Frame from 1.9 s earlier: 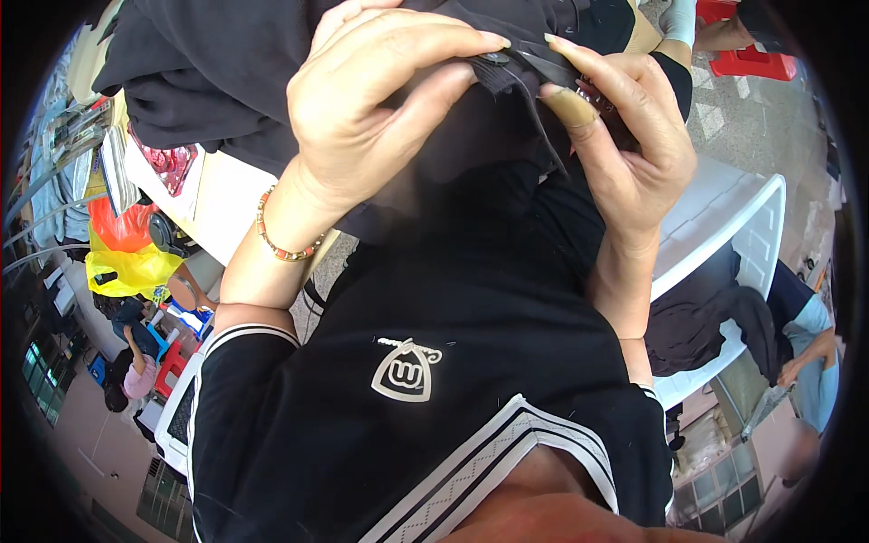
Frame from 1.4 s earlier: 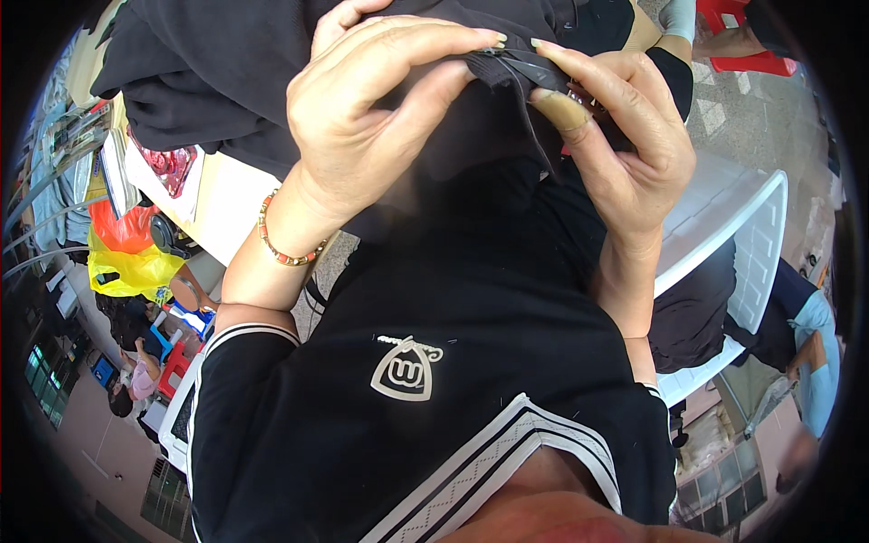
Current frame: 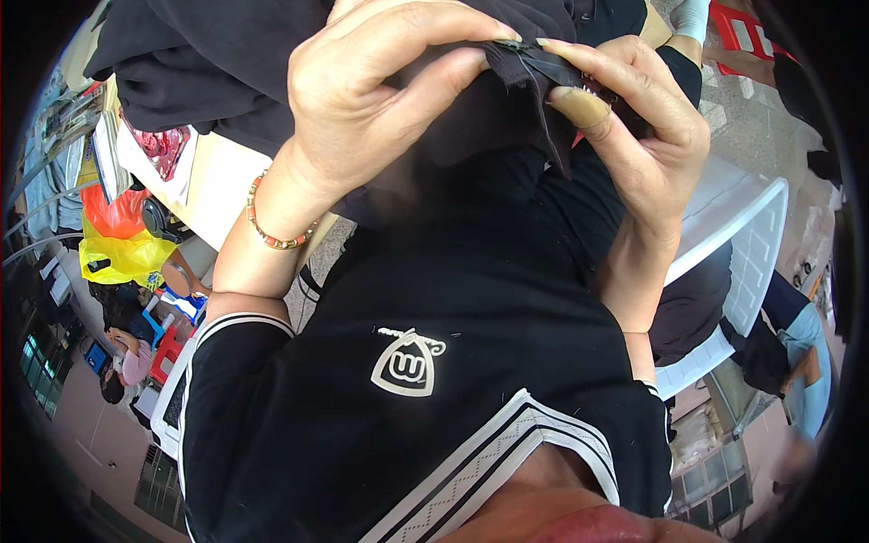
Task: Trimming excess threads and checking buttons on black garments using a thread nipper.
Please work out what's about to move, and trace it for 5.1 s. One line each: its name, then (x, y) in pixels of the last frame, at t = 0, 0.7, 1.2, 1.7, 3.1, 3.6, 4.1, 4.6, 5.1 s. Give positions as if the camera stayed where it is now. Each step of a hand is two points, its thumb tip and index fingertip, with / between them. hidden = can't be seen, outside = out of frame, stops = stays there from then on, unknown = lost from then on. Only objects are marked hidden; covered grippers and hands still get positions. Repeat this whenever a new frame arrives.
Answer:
metal thread nipper: (563, 71) (561, 70) (564, 67) (563, 72) (618, 39) (583, 57) (591, 48) (707, 56) (563, 28)
black buttoned garment: (394, 102) (395, 105) (395, 104) (396, 96) (399, 79) (451, 51) (456, 54) (425, 51) (348, 66)
left hand: (473, 69)/(482, 60) (469, 69)/(478, 55) (466, 72)/(479, 57) (472, 67)/(482, 62) (505, 38)/(514, 26) outside outside outside outside
right hand: (555, 108)/(555, 50) (554, 108)/(554, 50) (555, 102)/(558, 44) (553, 97)/(554, 46) (608, 56)/(626, 15) (565, 68)/(588, 17) (555, 71)/(578, 19) (639, 37)/(652, 17) (531, 55)/outside

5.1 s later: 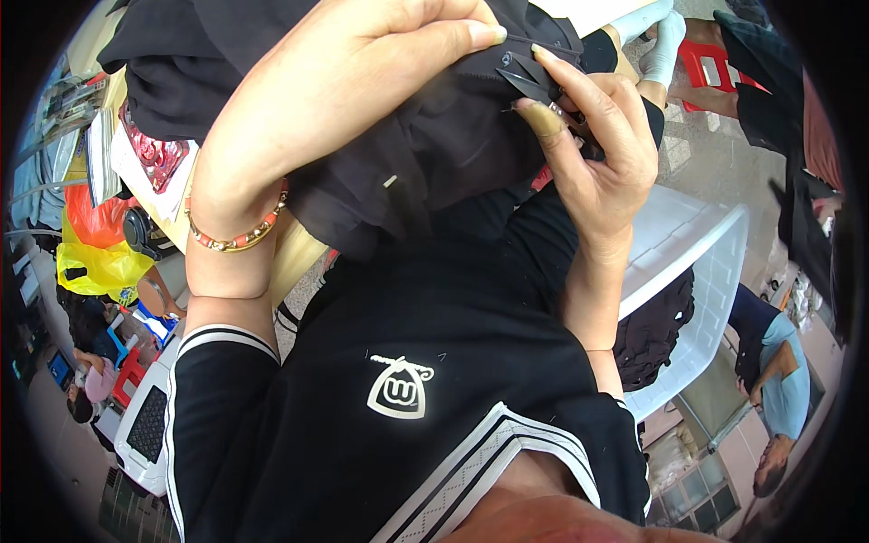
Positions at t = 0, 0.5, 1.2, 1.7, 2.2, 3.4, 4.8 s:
metal thread nipper: (546, 90) (541, 86) (532, 84) (658, 141) (622, 142) (562, 166) (580, 121)
black buttoned garment: (407, 122) (424, 127) (423, 131) outside hidden hidden hidden
black buttoned garment: hidden hidden hidden hidden (401, 48) (403, 106) (404, 99)
left hand: (506, 19)/(500, 42) (510, 22)/(507, 48) (491, 46)/(510, 60) unknown
right hand: (516, 111)/(536, 57) (511, 108)/(534, 58) (524, 99)/(534, 64) (641, 151)/(660, 130) (606, 149)/(623, 128) (527, 167)/(542, 133) (557, 131)/(579, 92)

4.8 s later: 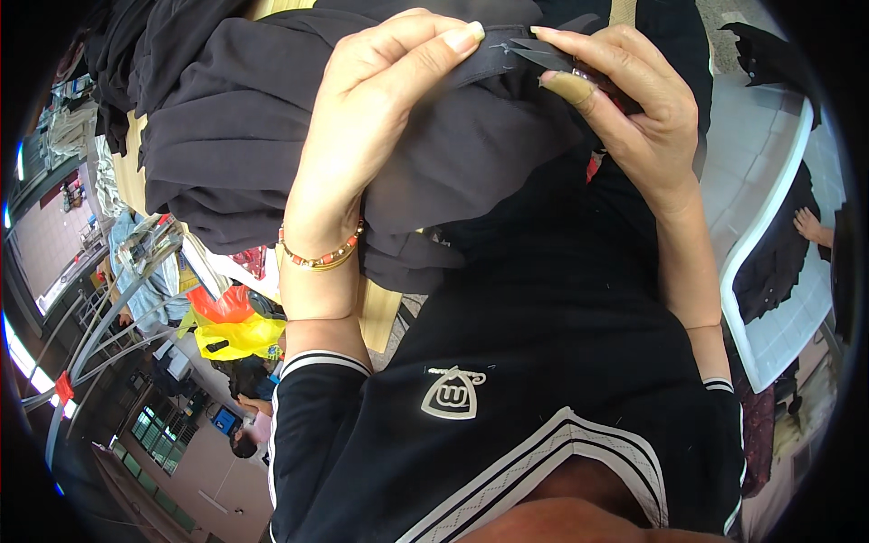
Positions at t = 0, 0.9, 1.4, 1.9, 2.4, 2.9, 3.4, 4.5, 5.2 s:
metal thread nipper: (563, 62) (535, 63) (508, 48) (542, 45) (568, 139) (579, 156) (587, 107) hidden hidden
black buttoned garment: (394, 136) (375, 168) (379, 157) (368, 163) (378, 133) (355, 107) (200, 10) (143, 129) hidden
black buttoned garment: (405, 262) (405, 262) (405, 262) (405, 262) (405, 262) (405, 262) (405, 262) (383, 162) (281, 469)
left hand: (456, 41)/(474, 47) (442, 22)/(473, 17) (429, 28)/(448, 42) (432, 44)/(454, 44) (387, 53)/(392, 38) (235, 21)/outside unknown
right hand: (550, 86)/(537, 32) (527, 79)/(510, 30) (500, 72)/(485, 28) (511, 67)/(501, 13) (583, 98)/(585, 92) (569, 103)/(590, 102) (580, 89)/(580, 48) (764, 72)/(757, 66) unknown

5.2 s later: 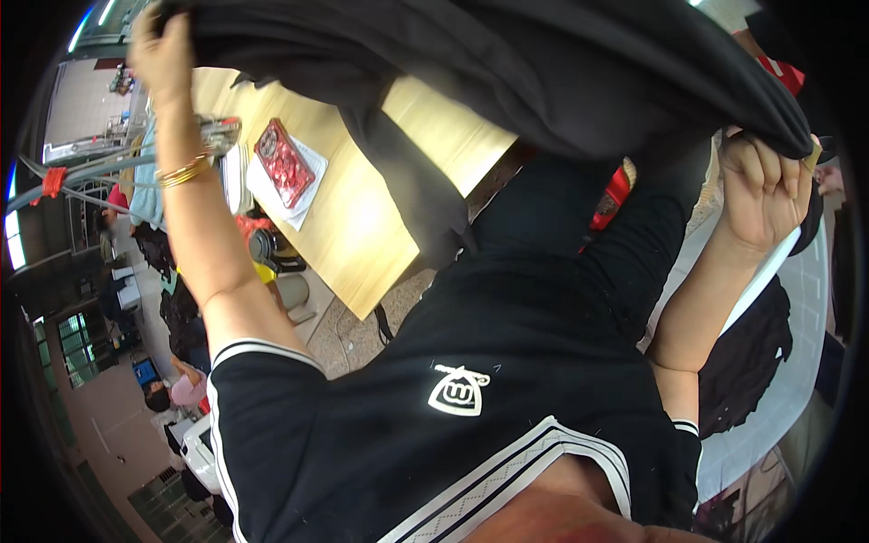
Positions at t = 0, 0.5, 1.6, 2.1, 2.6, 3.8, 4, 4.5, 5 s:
metal thread nipper: hidden (599, 241) (628, 131) (654, 119) (647, 132) (665, 148) (667, 163) (669, 167) (649, 177)
black buttoned garment: (502, 68) (460, 90) (473, 91) (476, 100) (474, 114) (579, 190) (571, 209) (579, 208) (588, 202)
left hand: (182, 4)/outside (261, 82)/(256, 65) (578, 114)/(578, 101) (595, 128)/(586, 104) (595, 141)/(594, 110) (583, 153)/(583, 139) (588, 162)/(588, 150) (596, 178)/(596, 162) (596, 170)/(596, 147)
right hand: (809, 141)/(808, 172) (592, 255)/(580, 247) (604, 123)/(608, 100) (626, 130)/(619, 126) (639, 131)/(619, 130) (631, 153)/(629, 145) (638, 168)/(633, 160) (640, 172)/(634, 161) (631, 179)/(634, 159)

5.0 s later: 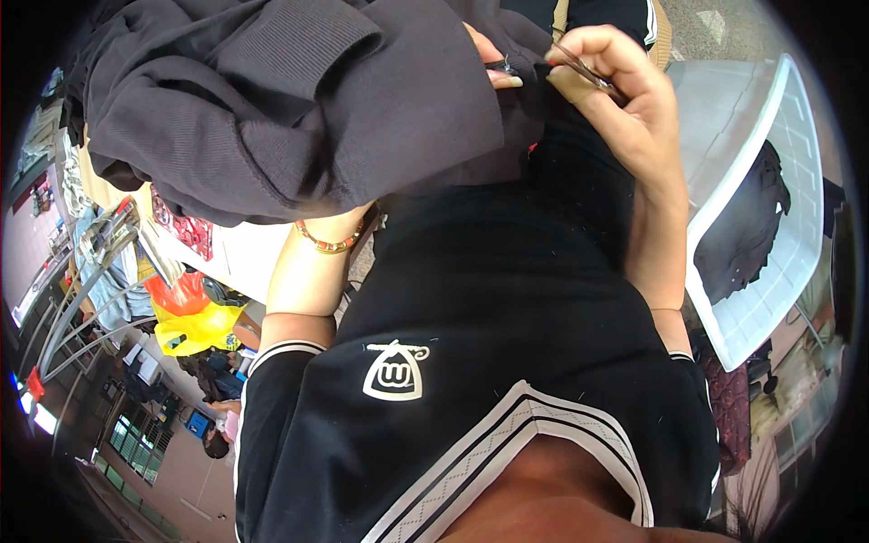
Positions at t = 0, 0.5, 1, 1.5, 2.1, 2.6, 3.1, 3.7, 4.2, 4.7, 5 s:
metal thread nipper: (587, 72) (567, 81) (567, 84) (561, 86) (553, 90) (548, 95) (558, 84) outside (717, 36) (605, 34) (572, 30)
black buttoned garment: (509, 129) (513, 137) (518, 133) (517, 133) (523, 133) (527, 134) (509, 105) (384, 61) (418, 63) (384, 74) (381, 77)
black garment with ribbed cuffs: (278, 109) (278, 109) (278, 109) (278, 109) (278, 109) (278, 109) (278, 109) (161, 128) (169, 145) stops
left hand: (505, 87)/(493, 58) (483, 83)/(477, 61) (495, 82)/(489, 65) (492, 84)/(499, 73) (490, 85)/(490, 72) (490, 86)/(485, 71) (499, 90)/(487, 74) (190, 187)/(144, 163) (559, 28)/outside outside outside
right hand: (561, 80)/(558, 53) (560, 104)/(541, 58) (563, 107)/(545, 62) (561, 105)/(543, 62) (557, 106)/(545, 66) (562, 112)/(548, 80) (534, 99)/(523, 63) outside (660, 37)/(651, 27) (578, 51)/outside (552, 52)/outside

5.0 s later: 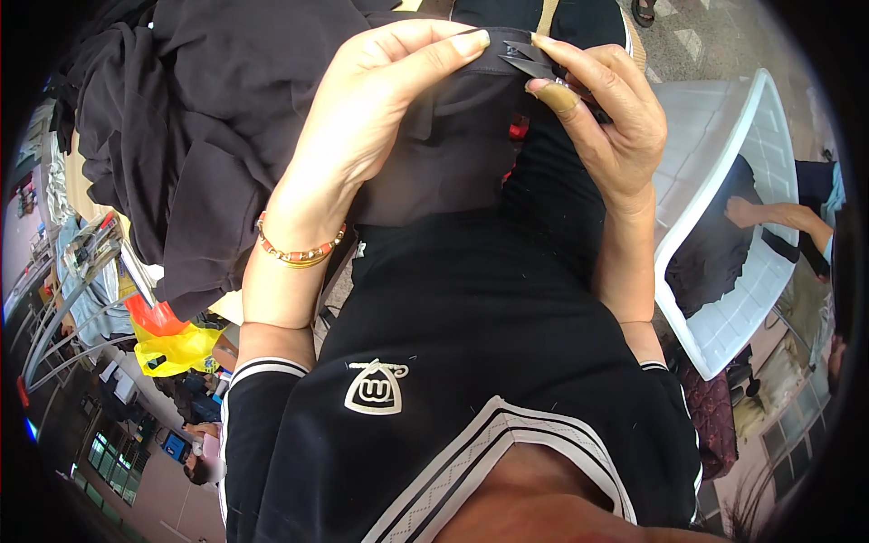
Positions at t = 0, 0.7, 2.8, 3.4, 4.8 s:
metal thread nipper: (546, 71) (641, 38) (584, 36) (475, 119) (628, 133)
black buttoned garment: (367, 115) (370, 132) (178, 4) hidden hidden
black garment with ribbed cuffs: (170, 170) (170, 170) (170, 170) (205, 190) (304, 153)
left hand: (469, 42)/(490, 37) (431, 51)/(447, 33) unknown
right hand: (526, 91)/(538, 40) (591, 38)/(590, 29) (577, 51)/(584, 22) (422, 140)/(420, 127) (585, 147)/(571, 130)

